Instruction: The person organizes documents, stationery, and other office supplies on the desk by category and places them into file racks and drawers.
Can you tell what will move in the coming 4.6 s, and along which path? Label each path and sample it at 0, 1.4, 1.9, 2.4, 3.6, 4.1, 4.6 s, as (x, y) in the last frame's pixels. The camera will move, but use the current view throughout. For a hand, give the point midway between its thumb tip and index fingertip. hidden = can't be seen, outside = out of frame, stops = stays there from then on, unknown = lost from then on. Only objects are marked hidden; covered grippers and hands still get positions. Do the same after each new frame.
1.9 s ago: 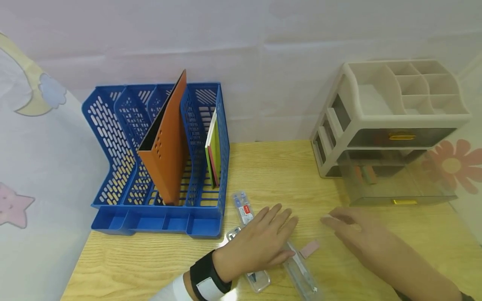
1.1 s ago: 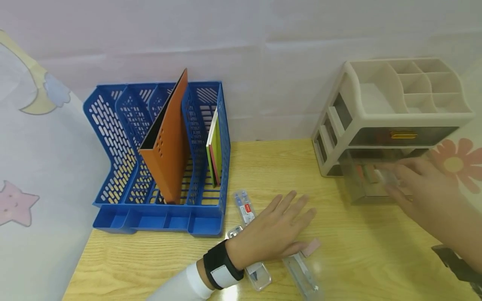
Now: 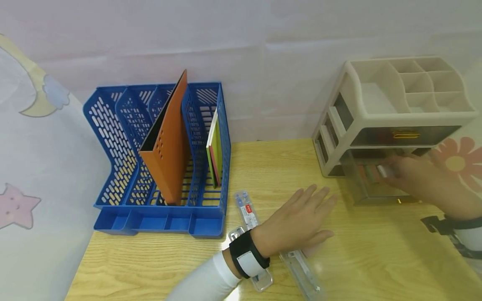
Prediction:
left hand: (341, 216) (306, 218) (294, 220) (284, 223) (280, 232) (281, 230) (287, 227)
right hand: (385, 168) (379, 175) (351, 197) (328, 223) (309, 251) (318, 240) unknown

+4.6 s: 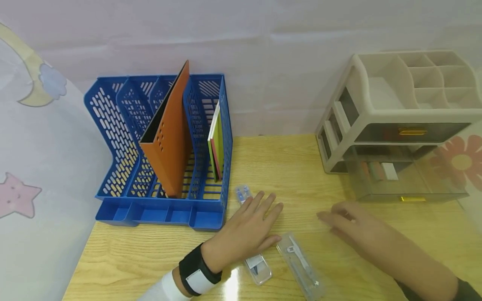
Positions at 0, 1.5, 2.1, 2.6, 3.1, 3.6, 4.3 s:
pink eraser: hidden (412, 167) (404, 168) (401, 169) (404, 170) stops

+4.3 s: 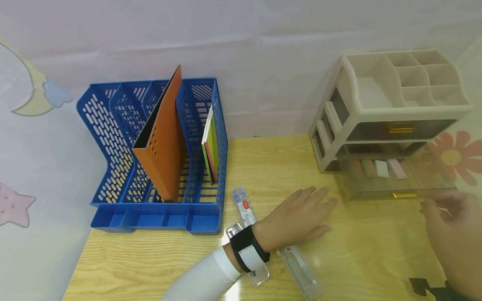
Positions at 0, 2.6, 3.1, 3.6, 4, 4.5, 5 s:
translucent middle drawer with gold handle: (395, 172) (379, 151) stops
left hand: (339, 216) (304, 223) (294, 221) (286, 218) (285, 222) (282, 221) (271, 215)
right hand: (432, 201) (390, 153) (393, 154) unknown

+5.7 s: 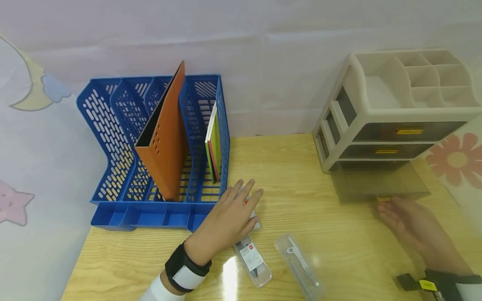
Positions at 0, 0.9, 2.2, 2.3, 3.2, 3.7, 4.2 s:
clear case with dark compass and white label: (250, 257) (250, 257) (253, 257) (254, 256) (268, 228) (275, 209) (281, 206)
left hand: (266, 206) (269, 227) (260, 253) (260, 253) (272, 224) (279, 205) (274, 194)
right hand: (401, 203) (398, 213) (327, 202) (322, 200) (285, 220) (288, 210) (298, 206)

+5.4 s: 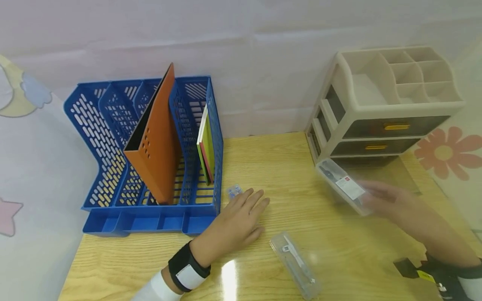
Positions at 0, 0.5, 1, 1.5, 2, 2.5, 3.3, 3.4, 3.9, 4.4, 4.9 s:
clear case with dark compass and white label: (345, 186) (365, 182) (355, 173) (346, 177) (340, 178) stops
small clear case with blue contents and red label: (236, 194) (236, 194) (236, 194) (236, 194) (236, 194) (236, 194) (236, 194) (236, 194) (239, 202) (243, 199) (246, 196)
left hand: (271, 215) (275, 227) (276, 232) (275, 232) (269, 222) (267, 219) (258, 211) (256, 209) (252, 210) (256, 211) (255, 207)
right hand: (366, 191) (385, 184) (374, 174) (361, 178) (353, 183) (349, 185) (295, 190) (285, 192) (255, 208) (258, 206) (263, 201)

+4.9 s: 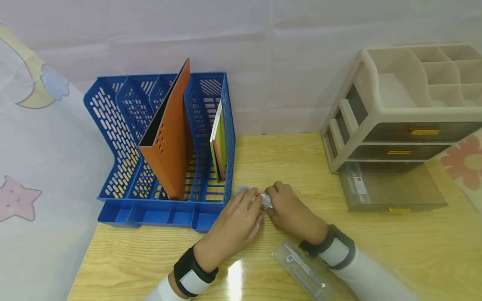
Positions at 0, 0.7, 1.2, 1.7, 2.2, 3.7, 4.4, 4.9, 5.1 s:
small clear case with blue contents and red label: (258, 198) (284, 196) (301, 194) (306, 187) (296, 186) (284, 190) (316, 182) (366, 187) (379, 190)
left hand: (266, 208) (266, 201) (277, 198) (291, 178) (285, 178) (277, 172) (272, 169) (275, 189) (277, 201)
right hand: (274, 202) (299, 201) (317, 202) (321, 196) (313, 195) (300, 196) (333, 188) (384, 197) (396, 199)

